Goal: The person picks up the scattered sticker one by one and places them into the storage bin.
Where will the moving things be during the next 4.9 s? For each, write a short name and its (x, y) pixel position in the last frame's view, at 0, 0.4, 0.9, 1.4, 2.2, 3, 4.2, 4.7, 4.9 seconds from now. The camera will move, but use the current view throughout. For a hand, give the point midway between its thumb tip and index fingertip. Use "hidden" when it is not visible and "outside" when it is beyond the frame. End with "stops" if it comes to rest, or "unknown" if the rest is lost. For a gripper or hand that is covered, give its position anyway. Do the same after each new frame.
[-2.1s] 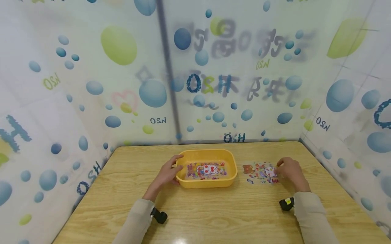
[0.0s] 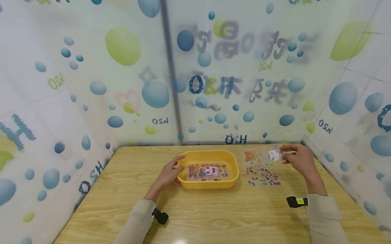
bear and white cartoon sticker sheet: (265, 157) (257, 154) (236, 156) (218, 158) (204, 165) (204, 169) stops
right hand: (279, 152) (270, 150) (248, 149) (227, 150) (210, 154) (214, 160) (218, 166) stops

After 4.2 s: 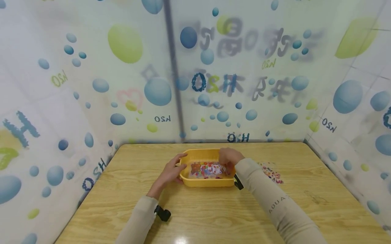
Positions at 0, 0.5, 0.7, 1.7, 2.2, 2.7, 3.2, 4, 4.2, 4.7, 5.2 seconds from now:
right hand: (220, 165) (219, 166) (218, 165) (257, 159) (263, 164) (266, 169) (266, 171) (266, 172) (266, 172) (269, 173) (271, 169)

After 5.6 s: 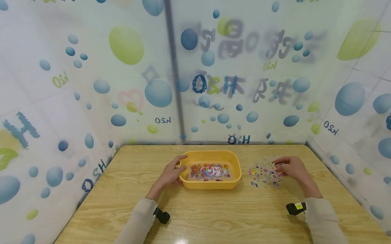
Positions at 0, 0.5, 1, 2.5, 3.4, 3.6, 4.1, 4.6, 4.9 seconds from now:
clear sheet of tiny stickers: (266, 169) (268, 162) (260, 154) (211, 163) (207, 171) (208, 171) stops
right hand: (272, 166) (273, 159) (262, 151) (212, 158) (213, 165) (214, 166) (215, 168) stops

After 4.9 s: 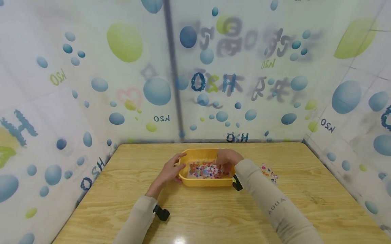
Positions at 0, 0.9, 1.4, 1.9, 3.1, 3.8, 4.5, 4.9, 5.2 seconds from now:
clear pastel pony sticker sheet: (266, 174) (266, 174) (266, 174) (266, 174) (264, 174) (266, 171) (267, 164) (266, 160) (264, 158)
right hand: (215, 167) (239, 159) (253, 163) (262, 166) (268, 169) (270, 167) (271, 159) (271, 156) (270, 155)

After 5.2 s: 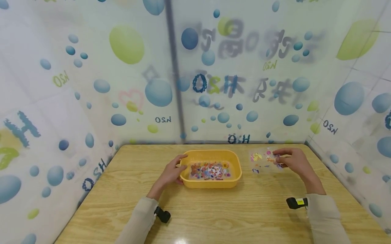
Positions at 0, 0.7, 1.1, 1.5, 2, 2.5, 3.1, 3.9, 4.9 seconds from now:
clear pastel pony sticker sheet: (266, 160) (253, 158) (239, 158) (222, 162) (212, 168) (212, 170) stops
left hand: (184, 161) (184, 161) (184, 161) (184, 161) (184, 161) (184, 161) (184, 161) (183, 161) (172, 143)
right hand: (272, 156) (258, 153) (243, 153) (225, 157) (214, 163) (215, 164) (216, 168) (215, 168) (246, 137)

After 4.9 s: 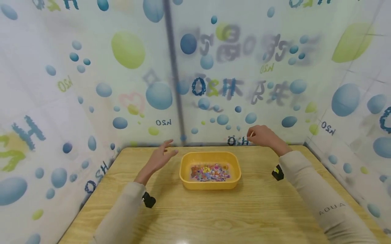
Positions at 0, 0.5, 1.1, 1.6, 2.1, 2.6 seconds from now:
left hand: (172, 145) (156, 124) (160, 117) (191, 138) (213, 170) (214, 175)
right hand: (244, 138) (262, 120) unknown

